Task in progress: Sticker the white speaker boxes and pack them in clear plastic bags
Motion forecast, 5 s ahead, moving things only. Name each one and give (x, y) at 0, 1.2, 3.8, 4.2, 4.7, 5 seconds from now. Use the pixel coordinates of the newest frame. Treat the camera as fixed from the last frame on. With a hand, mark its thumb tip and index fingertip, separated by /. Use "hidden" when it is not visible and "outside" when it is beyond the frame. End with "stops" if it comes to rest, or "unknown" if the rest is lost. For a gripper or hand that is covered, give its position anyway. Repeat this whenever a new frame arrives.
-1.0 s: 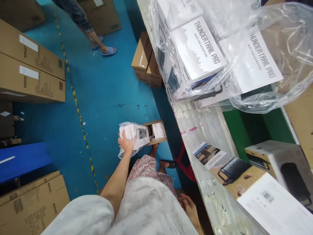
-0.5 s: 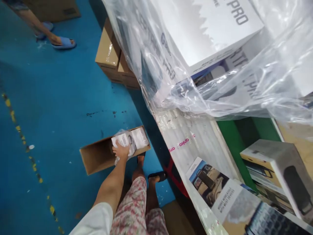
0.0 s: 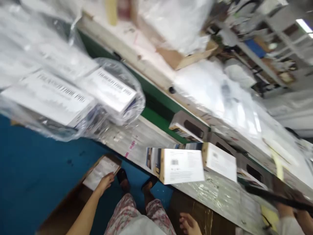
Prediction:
bagged white speaker box: (97, 178) (109, 182) stops
white speaker box: (177, 166) (160, 130) (156, 121) stops
white speaker box: (218, 161) (203, 161) (197, 151) stops
white speaker box: hidden hidden (228, 189) (248, 198) stops
left hand: (117, 174)/(118, 174) (160, 141)/(172, 123) (223, 184)/(211, 179) (289, 171)/(277, 167) (277, 161)/(279, 156) (280, 161)/(280, 157)

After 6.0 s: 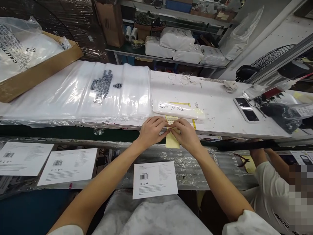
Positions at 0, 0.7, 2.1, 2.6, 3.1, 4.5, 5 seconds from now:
white speaker box: (155, 180) (155, 180) (155, 177) (158, 171) (159, 171) (158, 166) (157, 170)
left hand: (169, 129)/(168, 126) (167, 127)/(169, 125) (140, 181)/(136, 162) (140, 176)/(136, 159) (141, 178)/(136, 160) (30, 94)/(36, 94) (32, 98)/(38, 101)
right hand: (171, 128)/(169, 127) (171, 128)/(168, 128) (151, 181)/(151, 182) (151, 180)/(150, 181) (151, 181)/(149, 182) (164, 166)/(166, 159) unknown

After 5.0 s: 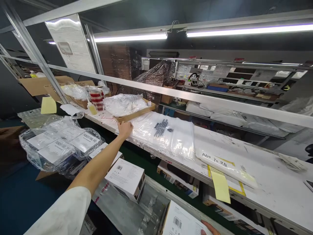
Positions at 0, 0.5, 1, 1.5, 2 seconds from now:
clear plastic bag: (160, 131) (162, 135) (169, 234) outside outside
left hand: (133, 125)/(133, 127) (146, 136)/(146, 136) outside/(168, 213) outside outside

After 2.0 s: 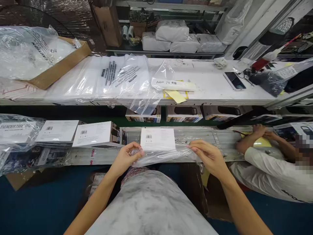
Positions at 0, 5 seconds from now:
white speaker box: (157, 140) (83, 221)
clear plastic bag: (166, 155) (84, 224)
left hand: (146, 152)/(141, 153) (77, 214)/(78, 218)
right hand: (192, 148)/(191, 154) (93, 215)/(91, 220)

